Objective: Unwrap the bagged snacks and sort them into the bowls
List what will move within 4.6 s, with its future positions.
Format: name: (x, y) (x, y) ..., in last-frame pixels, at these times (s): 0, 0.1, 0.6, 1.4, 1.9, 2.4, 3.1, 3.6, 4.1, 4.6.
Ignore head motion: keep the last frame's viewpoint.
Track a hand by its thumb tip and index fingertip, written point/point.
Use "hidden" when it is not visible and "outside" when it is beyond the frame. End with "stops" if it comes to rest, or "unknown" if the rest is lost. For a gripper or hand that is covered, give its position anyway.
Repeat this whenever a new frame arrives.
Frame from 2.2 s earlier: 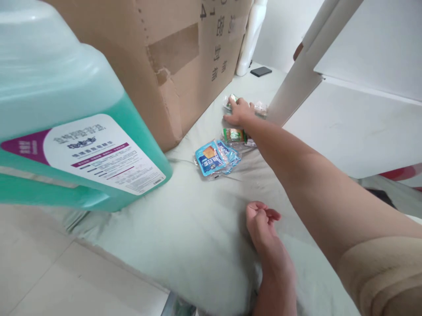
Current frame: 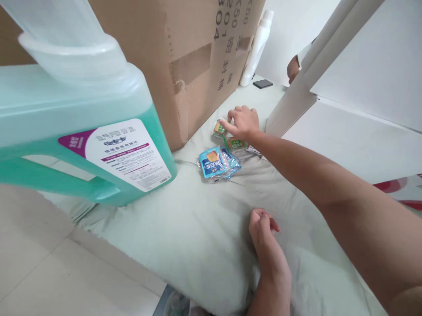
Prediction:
green cracker packets in clear wrap: (221, 129) (215, 127) (209, 134) (224, 161) stops
biscuit packets with dark stripes: (254, 151) (254, 151) (254, 151) (289, 192) hidden outside outside outside outside outside
clear plastic wrap sheet: hidden hidden hidden (277, 182) outside outside outside outside outside outside
left hand: (264, 214)/(268, 220) (265, 214)/(268, 219) (264, 217)/(269, 223) (259, 250)/(260, 240) outside outside outside outside outside outside
right hand: (219, 117)/(227, 119) (224, 106)/(230, 102) (203, 129)/(211, 122) (275, 192)/(268, 168) outside outside outside outside unknown

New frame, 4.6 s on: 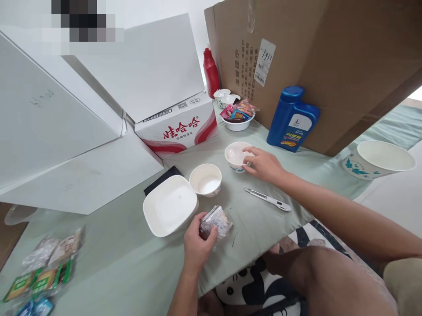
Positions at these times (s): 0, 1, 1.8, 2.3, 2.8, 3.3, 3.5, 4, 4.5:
biscuit packets with dark stripes: (216, 223) (213, 222) (221, 221) (218, 222) (226, 228) (228, 232) (232, 225) (234, 223) (237, 225)
clear plastic wrap sheet: (218, 223) (214, 222) (221, 221) (219, 222) (226, 224) (232, 227) (237, 218) (237, 221) (228, 225)
white utility knife: (269, 199) (241, 223) (238, 221) (263, 200) (274, 194) stops
leaf-print paper bowl holding plastic: (239, 156) (255, 134) stops
left hand: (213, 225)/(208, 216) (210, 224)/(201, 209) (220, 228)/(212, 212) (218, 231)/(203, 209) (226, 240)/(223, 224) (220, 235)/(218, 222) (232, 235)/(224, 221) (237, 229)/(229, 217) (207, 218)/(203, 221)
right hand: (243, 166)/(244, 168) (242, 226)/(237, 226) (238, 225)/(235, 222) (261, 205)/(263, 204) (234, 238)/(227, 222) (243, 215)/(245, 217) (245, 211)/(249, 206) (250, 217)/(239, 201) (257, 213)/(248, 208)

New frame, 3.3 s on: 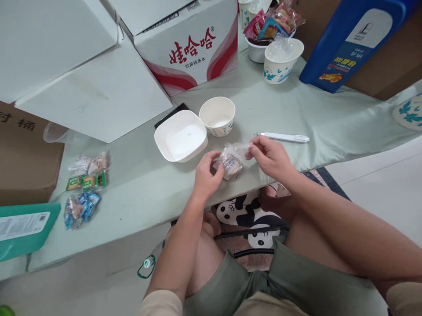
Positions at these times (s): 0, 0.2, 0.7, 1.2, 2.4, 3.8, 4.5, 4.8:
biscuit packets with dark stripes: (231, 163) (236, 159) (236, 156) (236, 159) (227, 165) (226, 173) (237, 170) (246, 154)
clear plastic wrap sheet: (235, 158) (242, 152) (241, 154) (232, 157) (226, 168) (226, 187) (221, 186) (223, 185)
left hand: (223, 165)/(222, 154) (234, 166)/(229, 154) (240, 161)/(234, 151) (212, 146)/(208, 150) (213, 184)/(221, 185) (211, 176)/(211, 181) (200, 163)/(205, 173) (187, 161)/(193, 165)
right hand: (249, 146)/(251, 150) (252, 144)/(257, 141) (255, 151)/(247, 135) (263, 151)/(254, 147) (250, 162)/(233, 156) (235, 186)/(230, 186) (232, 179)/(223, 160) (236, 168)/(232, 152)

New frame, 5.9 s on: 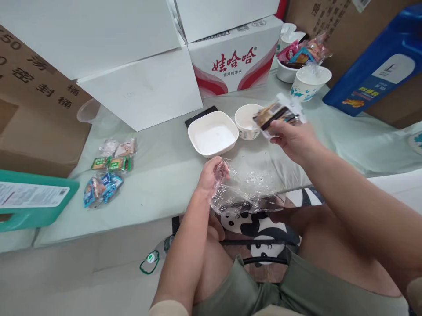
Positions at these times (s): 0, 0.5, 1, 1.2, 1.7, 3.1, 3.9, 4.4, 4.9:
biscuit packets with dark stripes: (277, 116) (212, 137) stops
clear plastic wrap sheet: (244, 187) (243, 192) (251, 180) (254, 180) (263, 178) (270, 170) (277, 165) (275, 173) (279, 167)
left hand: (224, 157)/(219, 167) (225, 156)/(223, 166) (232, 168)/(227, 157) (230, 164)/(227, 162) (224, 154)/(220, 159) (235, 158)/(223, 156) (236, 155)/(237, 157) (244, 156)/(242, 152) (238, 154)/(233, 158)
right hand: (266, 122)/(269, 112) (246, 155)/(243, 141) (271, 154)/(271, 159) (281, 151)/(281, 158) (295, 140)/(294, 146) (296, 156)/(301, 147) (339, 159)/(327, 166) (305, 161)/(300, 159) unknown

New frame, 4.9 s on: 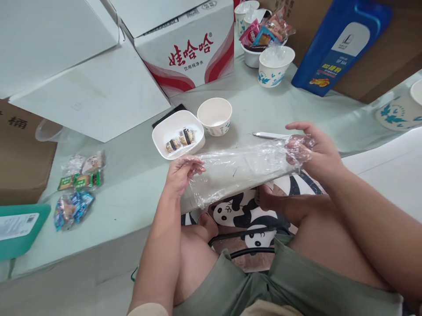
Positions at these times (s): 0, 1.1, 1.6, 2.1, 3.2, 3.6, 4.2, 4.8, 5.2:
clear plastic wrap sheet: (243, 167) (251, 165) (241, 193) (233, 166) (235, 172) (229, 166) (231, 167) (229, 169) (225, 161)
left hand: (198, 160)/(196, 163) (199, 163)/(199, 160) (206, 183)/(210, 163) (220, 169)/(219, 160) (217, 165)/(212, 163) (215, 169)/(202, 147) (215, 162)/(216, 159) (217, 171)/(213, 156) (227, 165)/(224, 159)

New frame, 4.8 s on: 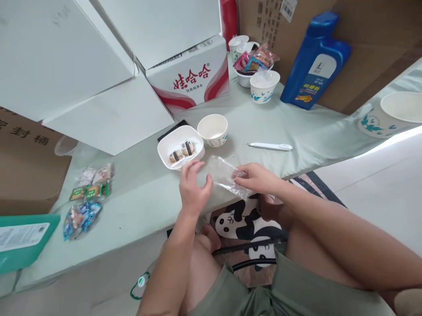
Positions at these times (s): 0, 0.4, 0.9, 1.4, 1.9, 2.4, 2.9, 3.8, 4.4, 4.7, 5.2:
clear plastic wrap sheet: (228, 176) (223, 168) (220, 149) (218, 132) stops
beige snacks in clear wrap: (103, 174) (103, 174) (103, 174) (103, 174) (103, 174) (103, 174) (108, 180) (187, 184) (220, 162) stops
white utility knife: (271, 146) (271, 146) (271, 146) (271, 146) (271, 146) hidden hidden (268, 148) (243, 165) (237, 167) (263, 156)
left hand: (215, 178)/(211, 164) (224, 172)/(222, 167) (208, 127)/(215, 121) (216, 93)/(213, 89) (170, 164)/(180, 167) (115, 196)/(114, 197) (109, 197)/(107, 198) (190, 186)/(192, 173) (219, 166)/(214, 156) (220, 166)/(214, 156) (226, 170)/(220, 160)
right hand: (238, 182)/(235, 186) (244, 165)/(237, 164) (235, 164)/(230, 162) (242, 156)/(235, 154) (252, 154)/(249, 148) (134, 190)/(130, 190) (115, 184)/(110, 177) (250, 152)/(249, 149) (243, 163)/(240, 168) (237, 166)/(237, 173) (264, 155)/(263, 155)

